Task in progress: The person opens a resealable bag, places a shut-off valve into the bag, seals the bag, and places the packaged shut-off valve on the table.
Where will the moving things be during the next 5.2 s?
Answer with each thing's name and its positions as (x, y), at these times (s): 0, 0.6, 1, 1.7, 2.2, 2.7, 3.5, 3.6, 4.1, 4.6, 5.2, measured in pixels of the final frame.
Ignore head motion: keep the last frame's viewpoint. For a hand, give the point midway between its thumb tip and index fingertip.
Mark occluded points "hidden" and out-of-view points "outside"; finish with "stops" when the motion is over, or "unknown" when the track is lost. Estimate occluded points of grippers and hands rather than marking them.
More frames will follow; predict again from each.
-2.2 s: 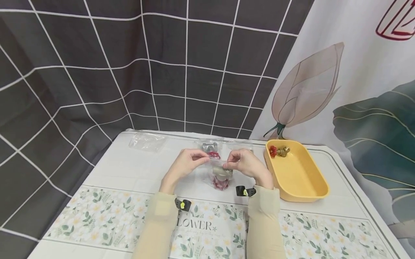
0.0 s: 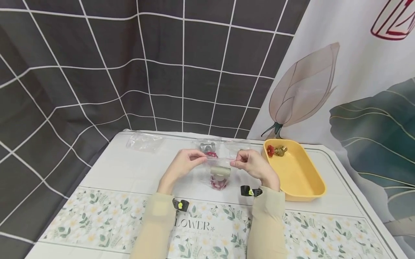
clear bag with large red-handled valve: (220, 175) (219, 175) (220, 175) (219, 175) (219, 174) (211, 166) (179, 144) (176, 144) (175, 147) stops
left hand: (209, 159) (208, 159) (209, 159) (217, 171) (218, 169) (210, 158) (177, 137) (175, 138) (173, 141) (172, 143) (160, 143)
right hand: (238, 166) (239, 167) (240, 167) (230, 171) (227, 172) (218, 160) (188, 136) (185, 137) (183, 144) stops

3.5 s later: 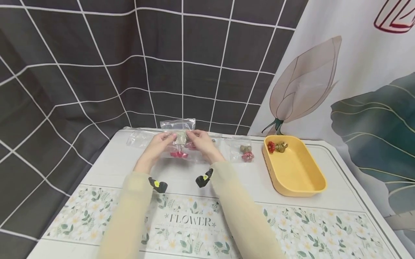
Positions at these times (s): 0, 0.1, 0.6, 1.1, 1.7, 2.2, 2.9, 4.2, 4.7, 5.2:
clear resealable bag: (142, 140) (142, 140) (142, 140) (142, 140) (142, 140) (143, 139) (143, 140) (193, 140) (221, 164) (228, 167)
left hand: (178, 135) (175, 135) (173, 139) (172, 140) (161, 141) (140, 150) (138, 158) (183, 145) (210, 166) (219, 166)
right hand: (188, 133) (185, 134) (183, 141) (182, 144) (181, 141) (181, 141) (181, 141) (214, 138) (235, 140) (239, 158)

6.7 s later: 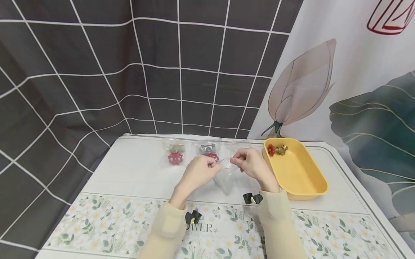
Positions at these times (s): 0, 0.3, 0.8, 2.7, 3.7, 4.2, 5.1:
clear resealable bag: (226, 175) (225, 174) (226, 176) (222, 170) stops
brass valve with red handwheel: (278, 150) (278, 150) (278, 150) hidden (284, 144) (279, 139) (251, 145)
left hand: (216, 169) (223, 162) (222, 167) (216, 164) (215, 165) (214, 164) (212, 163)

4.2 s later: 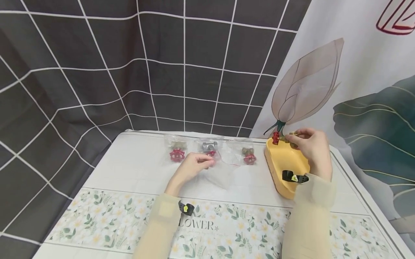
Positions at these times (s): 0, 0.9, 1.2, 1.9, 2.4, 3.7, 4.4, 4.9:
clear resealable bag: (223, 168) (222, 167) (222, 167) (220, 170) (216, 176) (211, 179) (211, 174) (212, 172)
brass valve with red handwheel: (283, 138) (255, 144) (247, 145) (231, 152) (224, 159) (216, 167) (211, 179) (211, 176)
right hand: (293, 135) (263, 140) (254, 141) (235, 148) (227, 157) (220, 159) (224, 157) (229, 170)

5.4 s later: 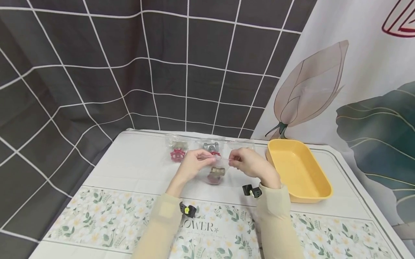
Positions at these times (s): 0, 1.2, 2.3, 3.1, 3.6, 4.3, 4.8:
left hand: (217, 160) (209, 157) stops
right hand: (233, 165) (224, 156) (210, 160) (212, 160) (214, 162) (218, 162) (218, 162)

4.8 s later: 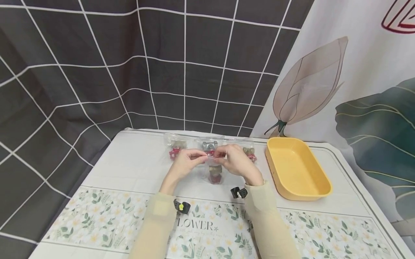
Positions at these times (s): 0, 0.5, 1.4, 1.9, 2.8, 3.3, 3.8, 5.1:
right hand: (217, 161) (220, 163) (221, 163) (222, 163) (225, 163) (229, 166) (228, 165) (233, 164)

